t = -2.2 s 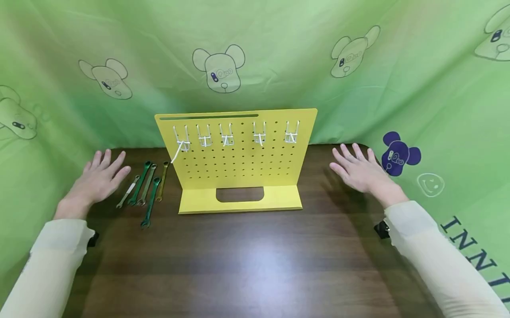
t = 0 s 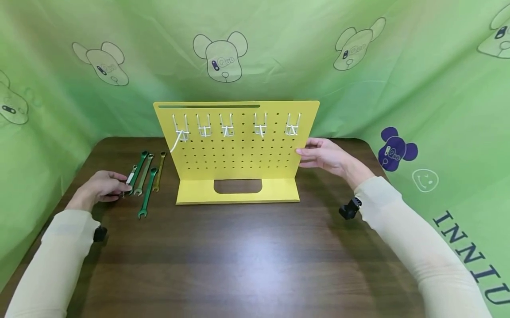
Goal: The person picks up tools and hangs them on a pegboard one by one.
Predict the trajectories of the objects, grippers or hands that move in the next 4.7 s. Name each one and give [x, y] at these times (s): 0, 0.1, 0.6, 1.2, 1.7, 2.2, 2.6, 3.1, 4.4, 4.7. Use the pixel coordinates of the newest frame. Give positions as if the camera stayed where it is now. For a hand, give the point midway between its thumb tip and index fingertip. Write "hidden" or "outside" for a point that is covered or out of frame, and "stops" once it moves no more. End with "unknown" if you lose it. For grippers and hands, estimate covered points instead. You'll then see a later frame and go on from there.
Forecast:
small silver wrench with white label: [129, 179] [129, 180] [130, 179] [126, 173] [150, 174] [167, 177] [167, 174] [170, 173] [178, 170] [178, 168]
left hand: [143, 183] [143, 183] [145, 184] [141, 179] [164, 182] [179, 187] [180, 185] [184, 181] [192, 179] [193, 175]

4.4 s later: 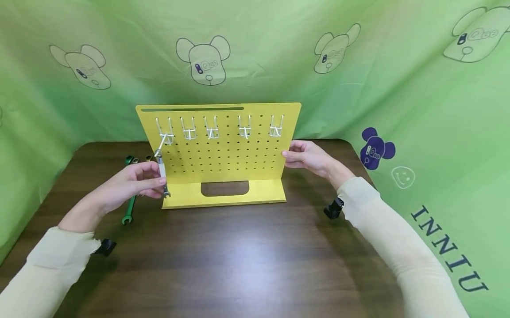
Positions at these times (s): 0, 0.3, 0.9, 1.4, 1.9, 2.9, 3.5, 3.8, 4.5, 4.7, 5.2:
small silver wrench with white label: [163, 173] [163, 171] [167, 162] [168, 156] [170, 155] [171, 151] stops
left hand: [177, 181] [178, 177] [184, 166] [185, 166] [187, 164] [180, 177] [139, 173] [129, 177] [131, 183] stops

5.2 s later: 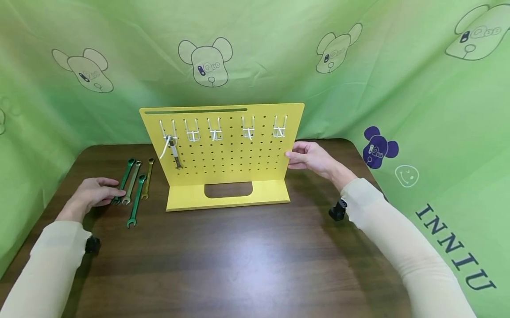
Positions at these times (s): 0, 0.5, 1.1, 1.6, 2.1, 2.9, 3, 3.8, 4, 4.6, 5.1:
green combination wrench: [124, 182] [125, 181] [125, 182] [124, 182] [119, 182] [129, 188] [134, 191] [177, 198] [186, 189] [196, 173] [198, 171]
left hand: [136, 188] [137, 188] [138, 188] [138, 188] [135, 186] [144, 195] [148, 200] [192, 208] [200, 203] [211, 187] [213, 182]

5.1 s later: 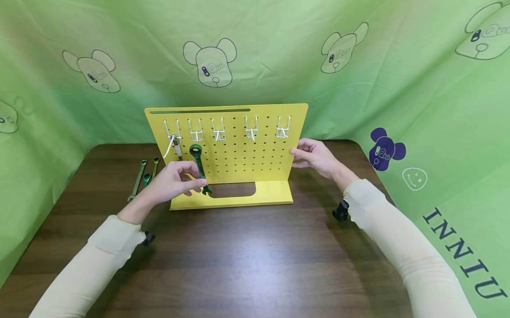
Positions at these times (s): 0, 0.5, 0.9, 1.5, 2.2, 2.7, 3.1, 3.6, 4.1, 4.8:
green combination wrench: [201, 170] [201, 168] [200, 164] [199, 156] stops
left hand: [215, 182] [216, 180] [216, 176] [215, 163] [216, 172] [213, 181] [188, 181] [164, 172] [153, 178] [151, 185]

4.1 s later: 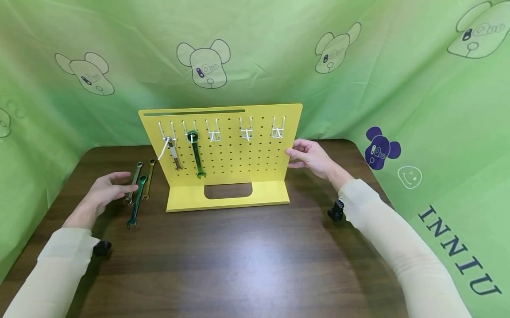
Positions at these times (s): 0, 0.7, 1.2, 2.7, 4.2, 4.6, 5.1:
long silver combination wrench: [135, 182] [131, 185] [130, 184] [128, 187] [181, 204] [201, 201] [210, 185]
left hand: [148, 180] [147, 187] [148, 187] [143, 191] [198, 202] [218, 201] [227, 185]

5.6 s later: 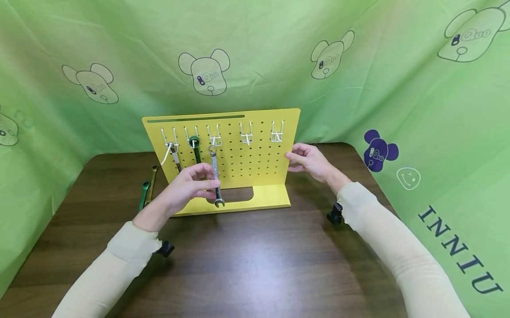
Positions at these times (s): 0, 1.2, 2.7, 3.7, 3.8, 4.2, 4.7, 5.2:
long silver combination wrench: [216, 177] [215, 171] [217, 162] [217, 158] stops
left hand: [231, 180] [231, 181] [233, 176] [225, 185] [218, 187] [181, 186] [161, 189] [158, 195]

